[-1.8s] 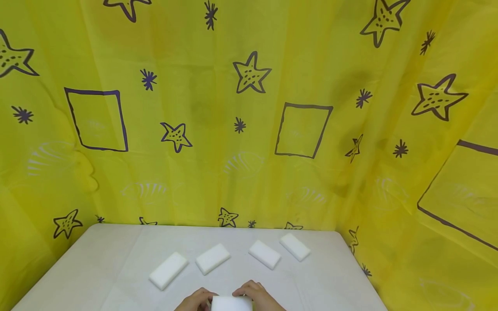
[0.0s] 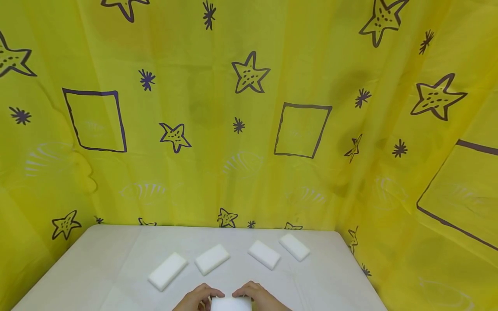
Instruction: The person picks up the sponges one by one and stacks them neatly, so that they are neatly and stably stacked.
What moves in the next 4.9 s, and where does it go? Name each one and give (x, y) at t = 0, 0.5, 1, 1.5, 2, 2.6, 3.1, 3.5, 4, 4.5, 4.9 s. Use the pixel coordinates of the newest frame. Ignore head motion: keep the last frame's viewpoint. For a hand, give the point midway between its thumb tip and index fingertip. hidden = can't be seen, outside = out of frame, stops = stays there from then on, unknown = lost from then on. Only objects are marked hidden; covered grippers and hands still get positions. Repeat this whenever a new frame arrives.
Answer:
white rectangular sponge: (265, 254) (265, 254) (265, 254) (265, 254) (262, 253) (262, 253) (262, 253) (263, 253) (261, 253) (258, 258) (256, 263)
right hand: (240, 308) (251, 281) (268, 252) (271, 253) (270, 256) (270, 256) (270, 256) (270, 255) (269, 256) (264, 261) (261, 266)

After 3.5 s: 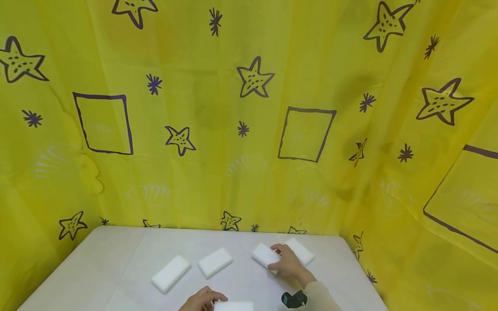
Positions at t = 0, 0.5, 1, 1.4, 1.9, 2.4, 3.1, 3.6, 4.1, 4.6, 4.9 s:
white rectangular sponge: (266, 257) (265, 257) (261, 262) (259, 267) (256, 274) (253, 280) (247, 290) (242, 299) (238, 304) stops
right hand: (273, 259) (272, 260) (267, 265) (265, 270) (262, 278) (259, 283) (254, 293) (249, 301) (245, 308) outside (242, 310)

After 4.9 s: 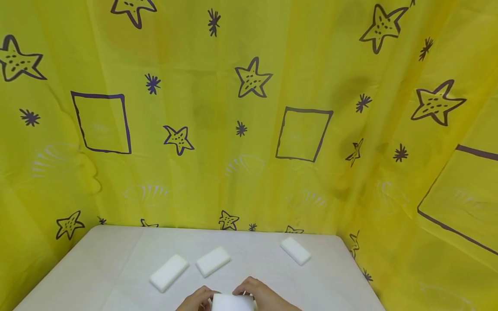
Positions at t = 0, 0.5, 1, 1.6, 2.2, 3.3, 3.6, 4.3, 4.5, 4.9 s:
right hand: (240, 309) (240, 309) (239, 309) (240, 308) (240, 309) (288, 239) (298, 243) (304, 251) stops

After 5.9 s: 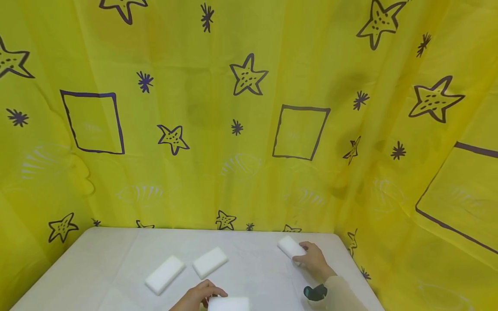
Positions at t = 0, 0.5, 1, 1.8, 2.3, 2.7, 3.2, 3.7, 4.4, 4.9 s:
white rectangular sponge: (291, 248) (291, 249) (288, 251) (277, 258) (272, 264) (270, 268) (264, 276) (257, 286) (246, 298) (240, 302)
right hand: (301, 253) (300, 253) (296, 255) (284, 262) (279, 268) (277, 272) (272, 280) (265, 290) (254, 300) (248, 305)

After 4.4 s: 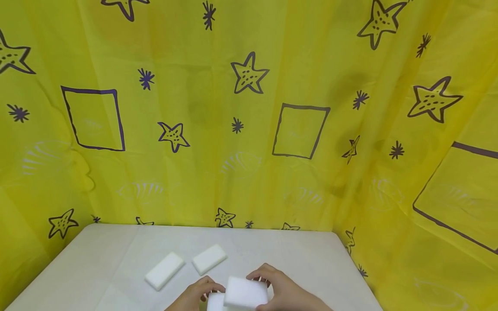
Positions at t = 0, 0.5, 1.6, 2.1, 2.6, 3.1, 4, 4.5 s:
white rectangular sponge: (246, 293) (240, 297) (230, 300) stops
right hand: (253, 296) (247, 301) (237, 304) (237, 305) (236, 306) (236, 306) (238, 304) (243, 303)

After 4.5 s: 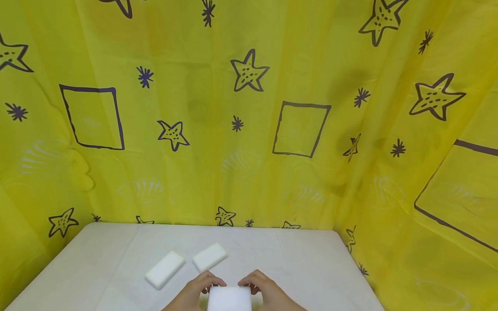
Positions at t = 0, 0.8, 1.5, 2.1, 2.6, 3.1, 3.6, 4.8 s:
left hand: (226, 302) (212, 274) (206, 259) (207, 262) (207, 263) (207, 263) (207, 261) (214, 262)

